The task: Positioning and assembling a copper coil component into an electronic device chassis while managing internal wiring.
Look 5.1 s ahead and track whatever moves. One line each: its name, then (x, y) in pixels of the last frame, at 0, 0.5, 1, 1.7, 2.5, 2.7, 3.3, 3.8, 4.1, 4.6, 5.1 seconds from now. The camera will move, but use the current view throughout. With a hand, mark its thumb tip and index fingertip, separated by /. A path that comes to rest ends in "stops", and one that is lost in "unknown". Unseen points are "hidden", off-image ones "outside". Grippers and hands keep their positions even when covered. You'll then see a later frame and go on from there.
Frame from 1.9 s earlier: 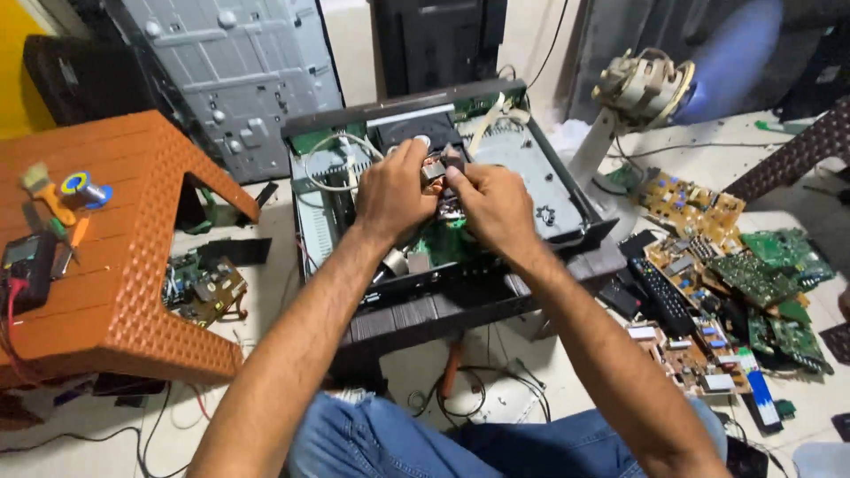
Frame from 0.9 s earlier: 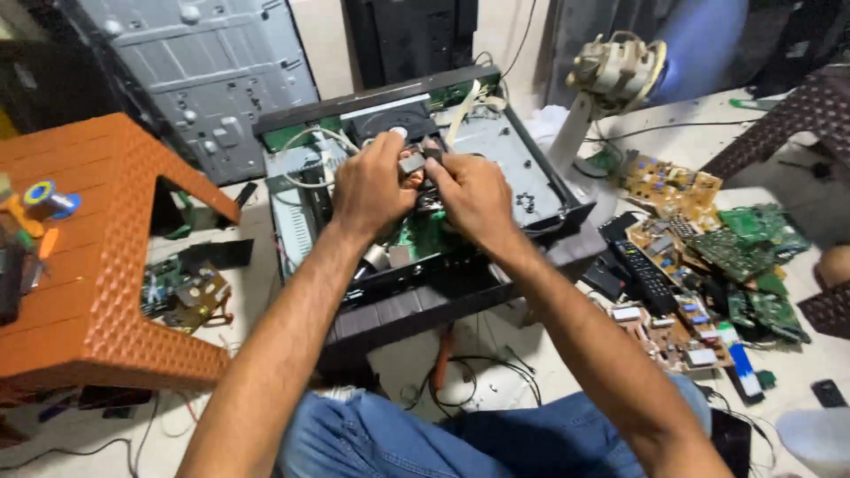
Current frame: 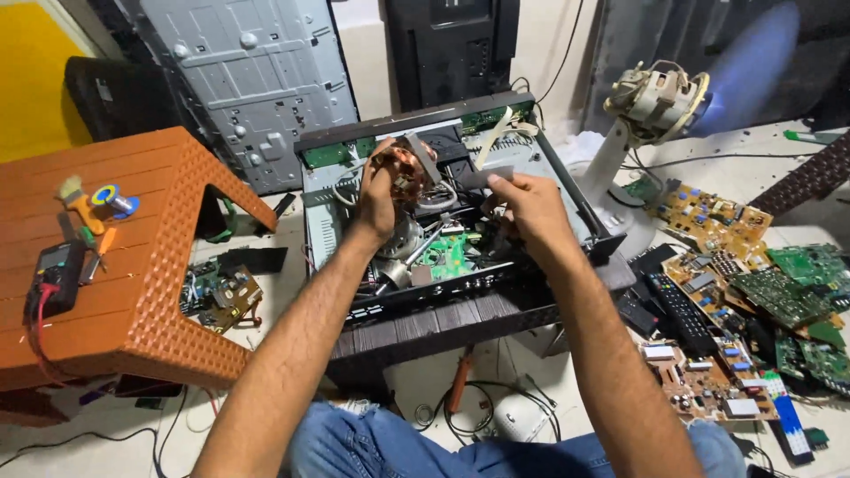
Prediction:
copper-wound motor stator: (405, 169) (396, 164) (438, 190) (457, 181) (450, 190) (444, 190) (445, 186) (442, 187) (436, 186) (428, 192) (427, 192)
gray sandpaper strip: (489, 178) (497, 180) (469, 199) (490, 188) (483, 192) (492, 184) (457, 187) (455, 189) (447, 193) (437, 196) (439, 191)
left hand: (409, 159)/(419, 164) (397, 145)/(416, 156) (436, 187)/(433, 165) (464, 231)/(455, 154) (465, 224)/(453, 172) (460, 224)/(446, 175) (460, 211)/(456, 174) (453, 215)/(454, 178) (461, 220)/(451, 178) (456, 221)/(446, 176) (449, 205)/(441, 188)
right hand: (490, 180)/(489, 193) (483, 192)/(488, 193) (462, 219)/(461, 209) (485, 190)/(483, 200) (474, 199)/(475, 209) (492, 183)/(490, 191) (441, 213)/(456, 176) (437, 219)/(458, 171) (418, 246)/(446, 177) (407, 252)/(438, 178) (418, 229)/(444, 170)

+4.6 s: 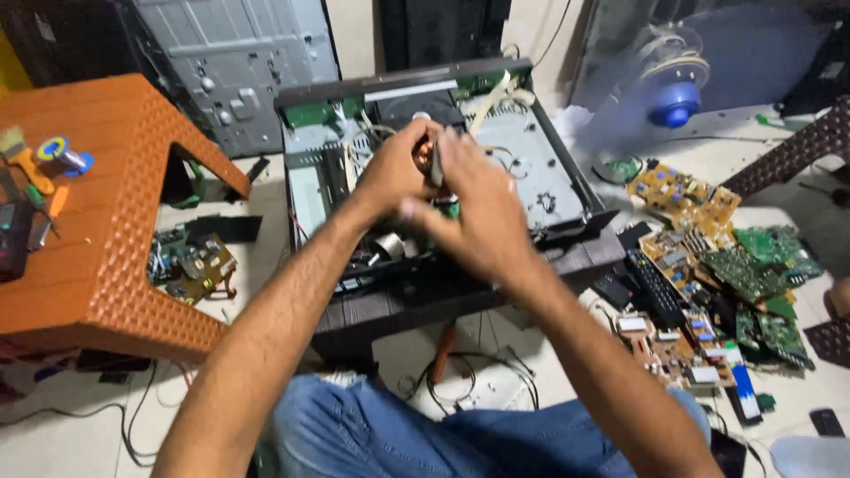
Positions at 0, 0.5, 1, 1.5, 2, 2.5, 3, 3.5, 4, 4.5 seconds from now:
gray sandpaper strip: (437, 159) (439, 154) (444, 134) (441, 140) (437, 148) (436, 155) (425, 159) (425, 160) (429, 154) (436, 148)
left hand: (453, 187)/(444, 140) (447, 170)/(439, 151) (449, 172)/(442, 133) (450, 177)/(438, 142) (446, 177)/(437, 146) (448, 172)/(437, 150) (444, 153)/(441, 133) (440, 149)/(442, 125) (439, 152)/(441, 138) (438, 169)/(437, 143)
right hand: (403, 217)/(438, 140) (415, 193)/(444, 131) (431, 163)/(446, 116) (434, 174)/(453, 124) (421, 187)/(444, 133) (411, 185)/(443, 131) (395, 193)/(427, 125) (398, 194)/(427, 134) (405, 188)/(436, 128) (418, 172)/(442, 128)

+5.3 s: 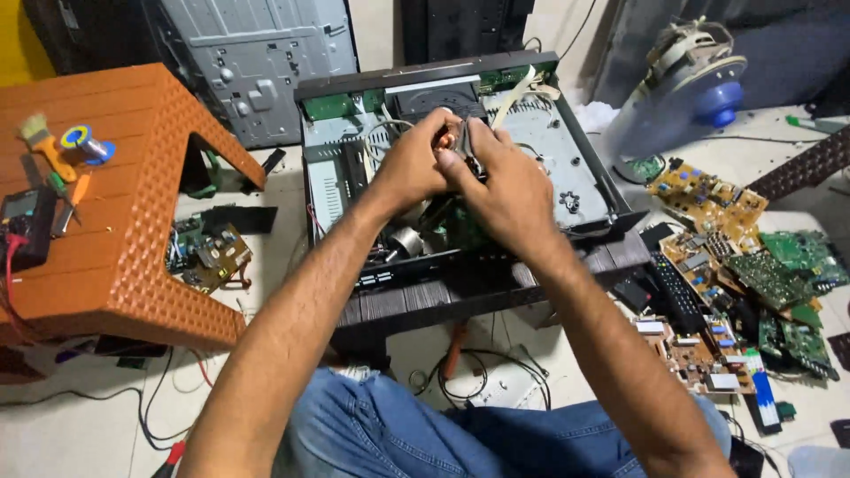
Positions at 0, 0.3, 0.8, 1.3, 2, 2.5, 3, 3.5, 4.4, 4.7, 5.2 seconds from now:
gray sandpaper strip: (465, 141) (465, 141) (462, 134) (455, 135) (449, 152) (451, 136) (458, 127) (458, 139) (460, 133) (454, 140) (460, 140)
left hand: (465, 170)/(464, 132) (466, 174)/(465, 136) (466, 165)/(457, 131) (464, 158)/(467, 121) (452, 134)/(464, 128) (460, 161)/(458, 130) (463, 163)/(461, 132) (463, 166)/(461, 138) (457, 160)/(461, 122) (470, 171)/(463, 117) (472, 178)/(462, 133)
right hand: (440, 162)/(461, 126) (444, 164)/(466, 136) (439, 162)/(466, 113) (429, 175)/(457, 120) (416, 202)/(453, 127) (434, 178)/(459, 118) (440, 157)/(460, 114) (447, 158)/(465, 122) (444, 164)/(467, 123) (428, 192)/(456, 121) (437, 182)/(461, 127)

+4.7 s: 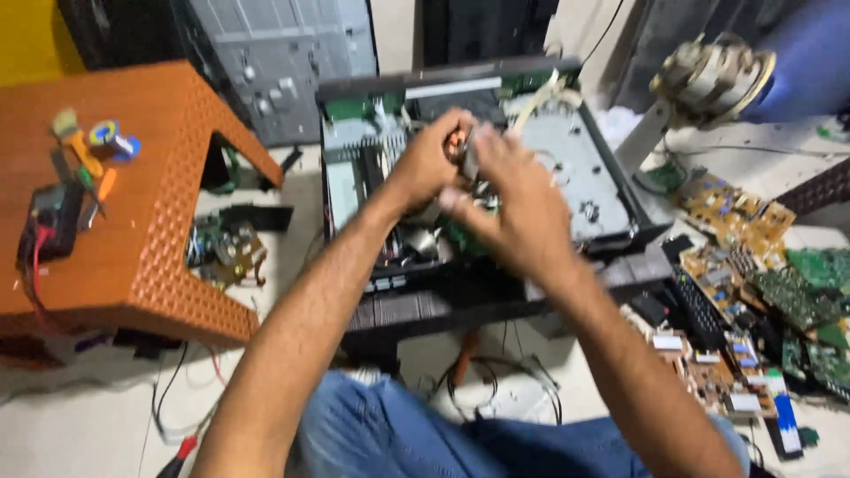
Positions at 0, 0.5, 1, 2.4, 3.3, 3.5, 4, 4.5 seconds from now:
gray sandpaper strip: (471, 155) (477, 155) (477, 150) (482, 143) (504, 190) (525, 172) (541, 165) (527, 184)
left hand: (485, 185)/(480, 133) (488, 193)/(478, 149) (476, 177)/(474, 156) (487, 173)/(479, 143) (485, 192)/(478, 145) (483, 192)/(482, 144) (478, 189)/(478, 141) (475, 157)/(465, 132)
right hand: (444, 205)/(474, 137) (454, 197)/(479, 143) (454, 191)/(475, 141) (459, 180)/(487, 128) (518, 180)/(498, 193) (564, 147)/(534, 168) (588, 140)/(547, 160) (530, 174)/(530, 177)

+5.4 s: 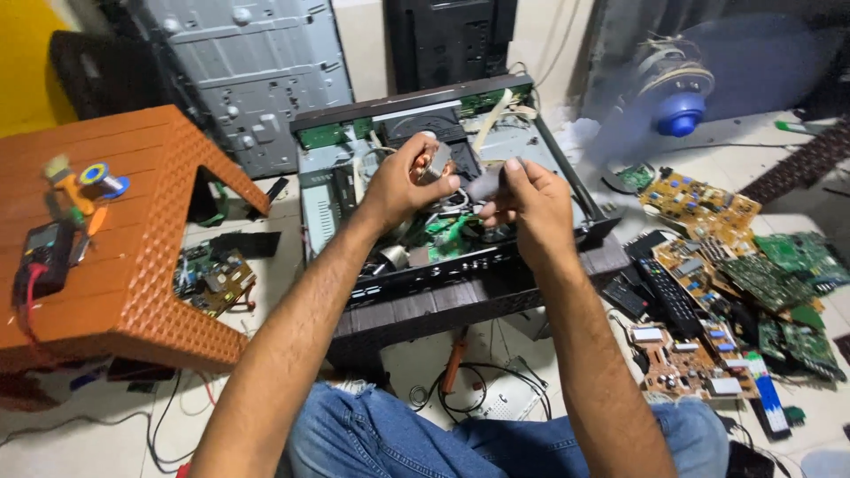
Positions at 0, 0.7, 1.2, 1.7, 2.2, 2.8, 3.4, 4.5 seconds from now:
copper-wound motor stator: (430, 163) (424, 176) (418, 187) (413, 187) (417, 172) (413, 182) (421, 176) (416, 186)
gray sandpaper strip: (486, 183) (431, 177) hidden hidden hidden hidden (430, 176) hidden
left hand: (463, 187)/(444, 156) (448, 199)/(441, 158) (445, 195)/(441, 168) (441, 191)/(440, 160) (445, 182)/(437, 160) (444, 178)/(440, 159) (446, 199)/(433, 173) (437, 203)/(431, 166)
right hand: (513, 162)/(498, 174) (422, 205)/(433, 163) (401, 230)/(417, 176) (392, 234)/(411, 172) (402, 216)/(420, 161) (396, 225)/(413, 168) (409, 219)/(431, 156) (395, 234)/(416, 163)

